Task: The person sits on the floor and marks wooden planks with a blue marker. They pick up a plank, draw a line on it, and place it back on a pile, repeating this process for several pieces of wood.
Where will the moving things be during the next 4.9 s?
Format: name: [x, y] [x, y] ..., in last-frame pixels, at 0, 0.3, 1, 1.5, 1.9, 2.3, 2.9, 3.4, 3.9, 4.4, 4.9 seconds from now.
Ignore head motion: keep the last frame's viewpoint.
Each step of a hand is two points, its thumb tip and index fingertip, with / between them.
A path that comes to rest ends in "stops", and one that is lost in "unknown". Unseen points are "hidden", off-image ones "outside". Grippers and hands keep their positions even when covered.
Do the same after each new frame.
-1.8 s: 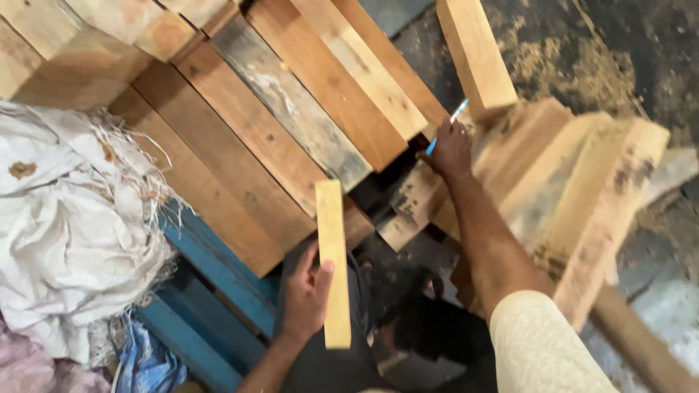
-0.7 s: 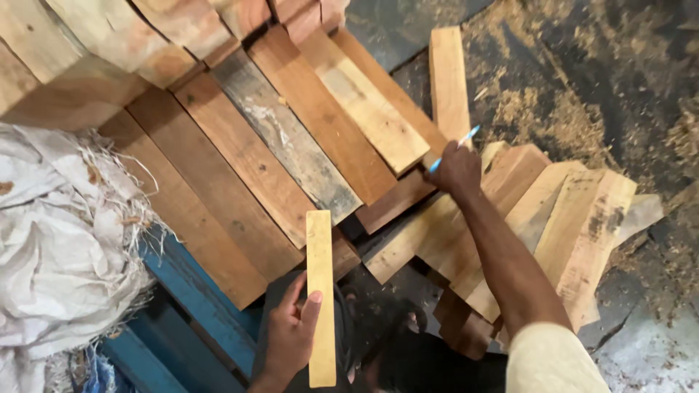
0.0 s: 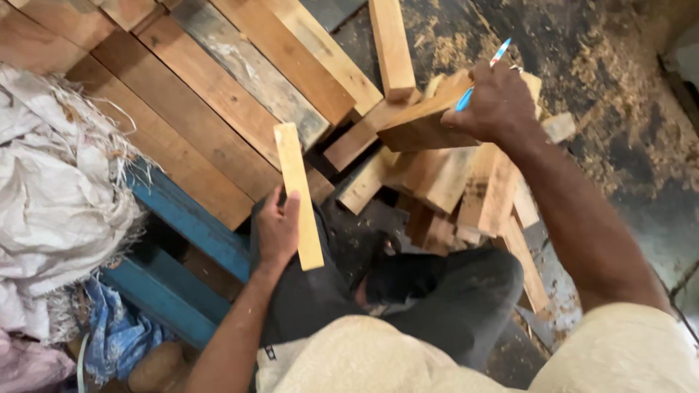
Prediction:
thin yellow wooden strip: [298, 196] [289, 201] [377, 198] [395, 203] [399, 205] [402, 204] [405, 198] [404, 198] [400, 199] [340, 203] [386, 211]
blue and white marker: [483, 75] [480, 143] [435, 208] [430, 222] [471, 215] [463, 213] [463, 211] [450, 235] [479, 175] [424, 186] [425, 221]
reddish-brown wooden block: [442, 118] [436, 216] [431, 233] [442, 235] [455, 234] [460, 234] [458, 233] [445, 234] [447, 236] [425, 231] [436, 229]
left hand: [295, 192]/[289, 183] [286, 196]/[289, 191] [375, 198]/[378, 190] [401, 200]/[394, 178] [406, 200]/[394, 176] [410, 201]/[400, 179] [412, 197]/[400, 176] [409, 197]/[396, 173] [407, 196]/[393, 172] [335, 197]/[344, 185] [386, 208]/[388, 194]
right hand: [448, 119]/[484, 80] [441, 188]/[464, 162] [390, 242]/[429, 188] [399, 236]/[426, 209] [468, 213]/[460, 195] [459, 209]/[453, 193] [455, 205]/[450, 191] [437, 229]/[435, 217] [462, 175]/[450, 180] [410, 232]/[414, 168] [376, 223]/[428, 204]

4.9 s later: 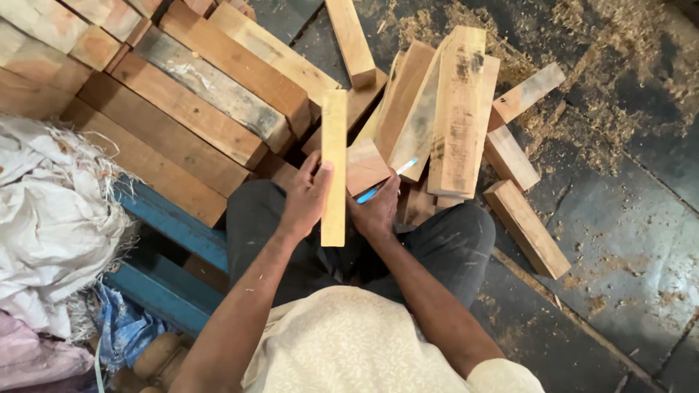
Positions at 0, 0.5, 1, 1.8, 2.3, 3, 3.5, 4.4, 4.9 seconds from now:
thin yellow wooden strip: [333, 168] [346, 166] [349, 165] [350, 160] [348, 165] [224, 175] [231, 165] [332, 156] [349, 163]
blue and white marker: [387, 181] [420, 173] [408, 155] [401, 151] [391, 179] [311, 172] [372, 147] [377, 183] [429, 175]
reddish-brown wooden block: [366, 169] [368, 171] [371, 168] [371, 166] [371, 170] [363, 174] [388, 189] [368, 167] [373, 166]
left hand: [329, 163]/[336, 154] [346, 160]/[344, 145] [349, 159]/[345, 143] [350, 155]/[344, 139] [348, 159]/[343, 139] [209, 170]/[219, 162] [215, 161]/[231, 154] [327, 153]/[334, 141] [349, 158]/[345, 143]
right hand: [339, 189]/[387, 166] [399, 176]/[411, 156] [396, 151]/[392, 141] [388, 148]/[385, 140] [377, 179]/[374, 187] [318, 197]/[320, 189] [354, 187]/[366, 158] [338, 191]/[382, 177] [420, 170]/[415, 161]

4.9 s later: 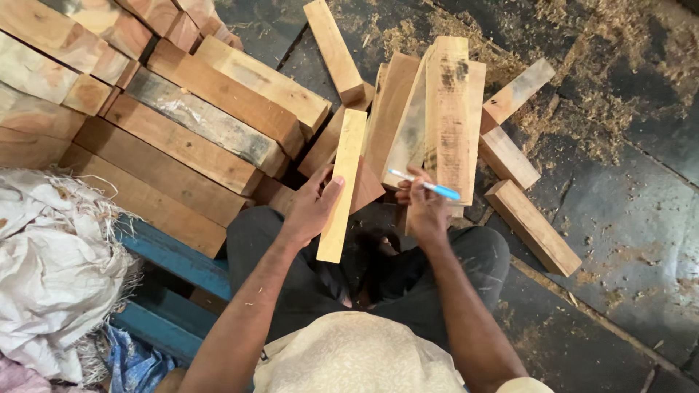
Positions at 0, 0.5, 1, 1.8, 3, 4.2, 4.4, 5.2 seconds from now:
thin yellow wooden strip: [342, 186] [343, 184] [342, 182] [343, 181] [278, 201] [332, 186] stops
blue and white marker: [426, 184] [401, 170] [395, 170] [389, 172] [367, 166] [392, 166] [387, 168] [384, 166]
left hand: [341, 181]/[336, 166] [342, 178]/[338, 163] [341, 177]/[339, 164] [341, 176]/[338, 166] [267, 194]/[281, 189] [330, 180]/[329, 167] stops
right hand: [416, 181]/[410, 172] [390, 167]/[384, 158] [381, 166]/[377, 156] [375, 169]/[374, 159] [368, 210]/[352, 156] [379, 164]/[375, 154] [374, 165]/[371, 156] [369, 163]/[367, 156]

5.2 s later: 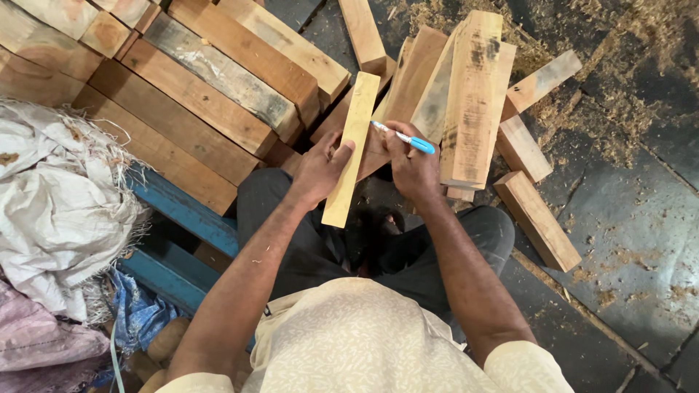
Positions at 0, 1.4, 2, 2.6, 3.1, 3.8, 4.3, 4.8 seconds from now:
thin yellow wooden strip: [351, 150] [317, 141] [253, 175] [266, 152] [280, 157] [261, 154] [314, 151] [349, 139]
blue and white marker: [404, 138] [400, 177] [426, 137] [584, 15] [357, 48] [404, 37] [380, 120] [397, 143]
reddish-brown wooden block: [372, 153] [362, 157] [396, 129] [517, 110] hidden hidden hidden hidden
pale yellow wooden block: [287, 44] [287, 44] [287, 44] [287, 44] [272, 11] [321, 91] [330, 132] [365, 129]
left hand: [351, 143]/[345, 129] [311, 136]/[320, 131] [243, 169]/[255, 165] [258, 148]/[268, 147] [271, 150]/[273, 145] [251, 151]/[264, 153] [307, 146]/[317, 141] [345, 132]/[344, 124]
right hand: [390, 133]/[388, 126] [383, 196]/[401, 163] [379, 148]/[407, 138] [499, 58]/[535, 39] [330, 90]/[345, 52] [367, 117]/[393, 63] [347, 157]/[374, 116] [361, 175]/[385, 135]

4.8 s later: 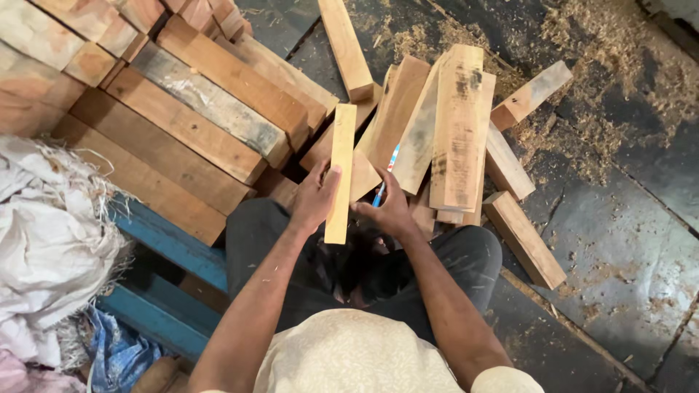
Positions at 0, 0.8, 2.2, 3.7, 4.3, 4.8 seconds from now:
blue and white marker: [387, 176] [399, 169] [379, 174] [391, 190] [385, 170] [382, 171]
pale yellow wooden block: [362, 175] [376, 178] [362, 175] [359, 188] stops
right hand: [353, 208]/[375, 168] [390, 164]/[385, 156] [369, 175]/[367, 186] [370, 198]/[381, 178] [378, 168]/[372, 159] [371, 166]/[367, 159]

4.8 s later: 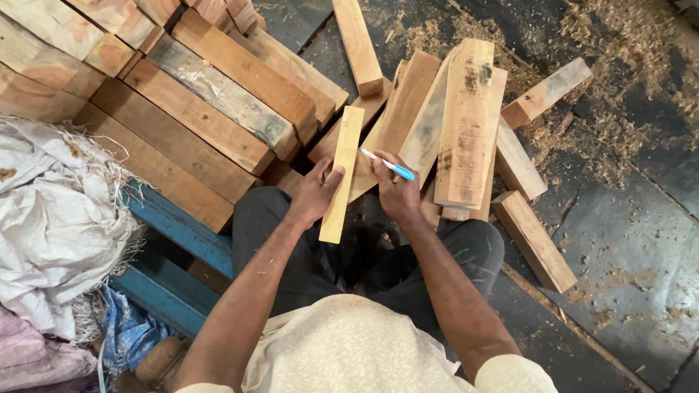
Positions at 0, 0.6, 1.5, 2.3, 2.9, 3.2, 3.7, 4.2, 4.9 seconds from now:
thin yellow wooden strip: [342, 175] [343, 169] [214, 161] [244, 168] [307, 177] [339, 170] [344, 170] [346, 170] [346, 164]
blue and white marker: [388, 165] [386, 160] [292, 192] [382, 147] [390, 180] [385, 182] [385, 191] [403, 167] [392, 159]
pale yellow wooden block: [363, 176] [363, 174] [348, 180] [345, 175] [364, 171] stops
left hand: [342, 168]/[341, 158] [343, 165]/[336, 156] [197, 160]/[216, 151] [225, 163]/[244, 154] [302, 172]/[312, 168] [338, 163]/[343, 156] [346, 165]/[343, 155] [347, 164]/[341, 150] [347, 160]/[340, 149]
right hand: [376, 160]/[373, 153] [375, 156]/[373, 150] [291, 211]/[291, 195] [337, 196]/[372, 156] [334, 195]/[377, 178] [341, 189]/[369, 178] [376, 183]/[380, 178] [395, 162]/[391, 152] [380, 155]/[379, 148]

